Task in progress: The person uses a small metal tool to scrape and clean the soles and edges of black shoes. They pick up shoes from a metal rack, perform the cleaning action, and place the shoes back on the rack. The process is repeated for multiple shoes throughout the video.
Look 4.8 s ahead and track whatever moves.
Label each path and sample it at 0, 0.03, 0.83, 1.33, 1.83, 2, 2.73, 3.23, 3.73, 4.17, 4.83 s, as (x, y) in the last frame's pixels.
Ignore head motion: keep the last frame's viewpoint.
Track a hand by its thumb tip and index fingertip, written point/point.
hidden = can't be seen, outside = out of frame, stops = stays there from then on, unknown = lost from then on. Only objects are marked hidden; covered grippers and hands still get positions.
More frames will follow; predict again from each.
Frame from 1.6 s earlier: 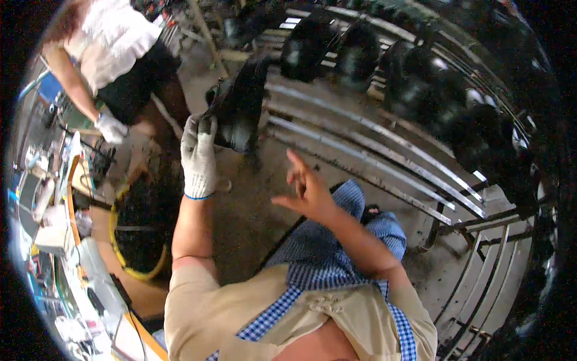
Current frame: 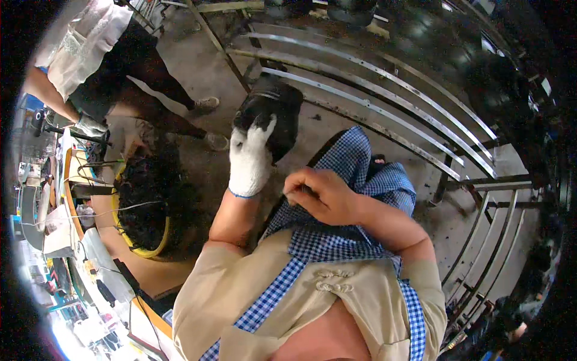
black shoe: (270, 116) (267, 116) (273, 126) (281, 136) (281, 182) (285, 187) (274, 152) (249, 111) (215, 21) outside outside
black shoe: outside outside outside outside outside outside outside outside outside outside (188, 23)
small metal knife: hidden hidden hidden (331, 140) (325, 186) hidden hidden hidden (293, 125) (346, 160) (332, 127)
left hand: (265, 139)/(269, 120) (259, 137)/(264, 118) (221, 116)/(177, 100) (256, 127)/(227, 89) (301, 171)/(304, 127) (308, 178)/(313, 133) (269, 134)/(261, 92) (200, 113)/(195, 92) (211, 72)/(205, 58) outside (169, 36)/(173, 28)
right hand: (297, 179)/(297, 174) (293, 189)/(294, 183) (337, 147)/(315, 140) (330, 152)/(321, 153) (336, 155)/(324, 145) (339, 163)/(343, 157) (336, 172)/(341, 154) (312, 153)/(296, 158) (270, 148)/(264, 123) (328, 169)/(323, 156) (329, 150)/(321, 151)

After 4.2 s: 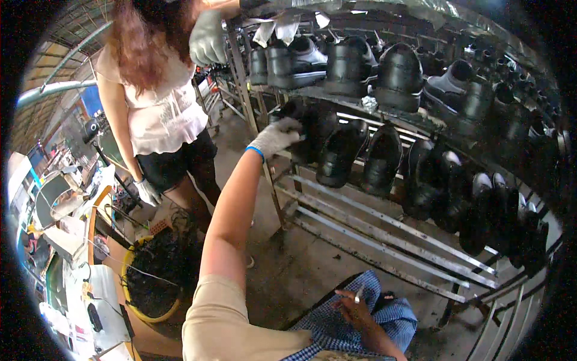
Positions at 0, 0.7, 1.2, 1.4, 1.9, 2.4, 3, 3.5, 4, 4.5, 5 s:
black shoe: (283, 116) (265, 164) (303, 238) (306, 245) (299, 264) (302, 282) (306, 241) (298, 224) (303, 227) (257, 197) (278, 124)
small metal knife: (359, 296) (352, 271) (345, 246) (348, 256) (353, 276) hidden hidden hidden hidden hidden hidden
left hand: (302, 133)/(301, 123) (249, 169)/(252, 162) (304, 267)/(301, 249) (316, 301)/(323, 285) (290, 256)/(276, 223) (300, 264)/(297, 234) (258, 219)/(263, 208) (316, 288)/(290, 252) (318, 290)/(279, 257) (257, 238)/(240, 226) (272, 136)/(260, 126)
right hand: (343, 302)/(341, 292) (347, 288)/(340, 288) (338, 259)/(329, 249) (352, 267)/(337, 258) (338, 280)/(335, 278) (333, 263)/(332, 239) (336, 268)/(315, 269) (330, 250)/(304, 253) (326, 261)/(303, 261) (317, 272)/(322, 249) (470, 295)/(477, 288)

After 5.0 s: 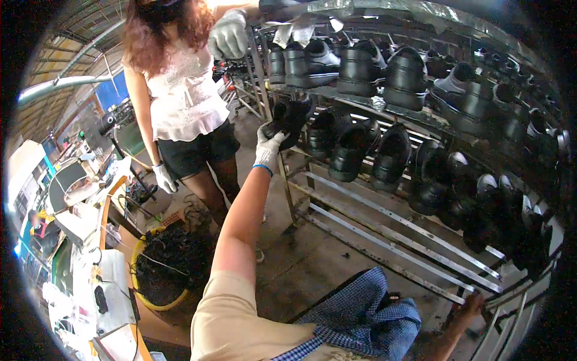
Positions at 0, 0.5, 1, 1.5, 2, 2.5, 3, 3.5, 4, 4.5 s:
small metal knife: hidden hidden hidden hidden hidden hidden hidden hidden (468, 316) outside
wheeled metal shoe rack: (406, 180) (406, 180) (455, 222) (444, 201) (381, 178) (345, 172) (330, 167) (350, 162) hidden hidden
left hand: (284, 132)/(273, 123) (276, 237)/(273, 230) (281, 280)/(283, 275) (281, 287)/(283, 281) (268, 296)/(266, 290) (266, 305)/(262, 302) (270, 305)/(268, 300) (295, 287)/(297, 281) (357, 284)/(359, 283) (429, 277)/(433, 274)
right hand: (472, 298)/(479, 291) (528, 279)/(534, 274) (538, 271)/(539, 275) (532, 257)/(535, 252) (495, 218)/(500, 210) (461, 208)/(473, 200) (408, 211)/(418, 200) (460, 284)/(453, 280) (465, 315)/(458, 311) outside

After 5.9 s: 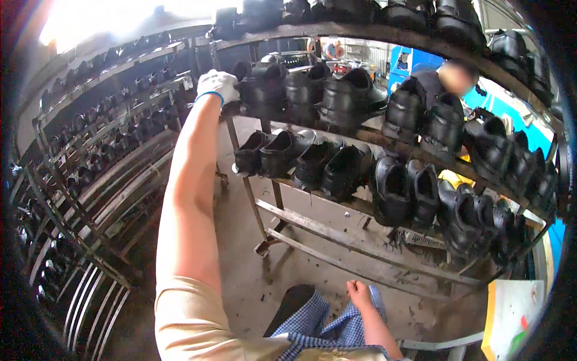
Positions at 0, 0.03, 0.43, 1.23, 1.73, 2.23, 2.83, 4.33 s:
black shoe: (237, 81) (238, 81) (232, 79) (336, 288) (337, 296) (334, 299) (334, 299) (266, 310)
left hand: (233, 95)/(233, 87) (234, 93)/(234, 86) (226, 82)/(222, 77) (320, 286)/(334, 278) (347, 310)/(351, 296) (350, 311)/(355, 298) (353, 307)/(357, 295) (286, 321)/(281, 320)
right hand: (348, 283)/(349, 285) (349, 284)/(349, 286) (349, 288)/(350, 289) (343, 295)/(355, 271) (347, 299)/(365, 279) (361, 288)/(368, 281) (360, 285)/(369, 284) (301, 321)/(305, 319)

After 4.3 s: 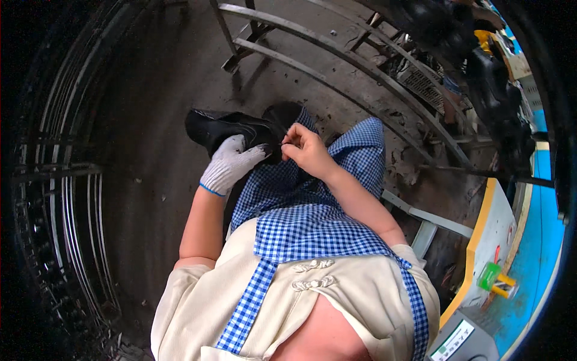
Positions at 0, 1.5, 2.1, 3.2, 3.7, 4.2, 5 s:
small metal knife: hidden hidden hidden (336, 108) (327, 111) (327, 116) (335, 110)
black shoe: (236, 134) (243, 132) (294, 75) (307, 145) (303, 146) stops
left hand: (263, 147)/(257, 147) (251, 141)/(247, 124) (318, 174)/(334, 144) (321, 124)/(321, 83) (313, 128)/(310, 85) (310, 126)/(308, 86) (308, 126)/(306, 87)
right hand: (283, 148)/(288, 144) (336, 125)/(339, 121) (314, 143)/(312, 112) (371, 132)/(349, 110) (362, 130)/(342, 109) (358, 135)/(340, 118) (374, 133)/(355, 113)

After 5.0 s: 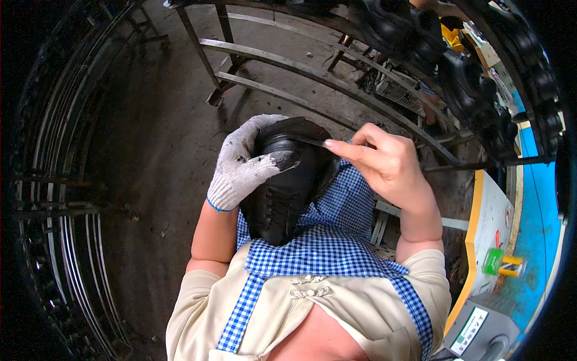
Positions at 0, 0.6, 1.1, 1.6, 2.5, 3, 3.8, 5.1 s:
small metal knife: (314, 142) hidden hidden hidden (344, 136) (339, 138) (338, 142) outside
black shoe: (287, 179) (258, 149) (278, 118) (238, 110) hidden hidden hidden hidden
left hand: (291, 161)/(286, 123) (238, 110)/(232, 88) (213, 106)/(200, 88) (241, 173)/(229, 146) unknown
right hand: (352, 157)/(332, 143) (325, 164)/(320, 135) (318, 135)/(282, 141) (277, 132)/(249, 142) (343, 140)/(330, 141) (339, 142)/(326, 142) (338, 146)/(325, 145) (275, 1)/outside

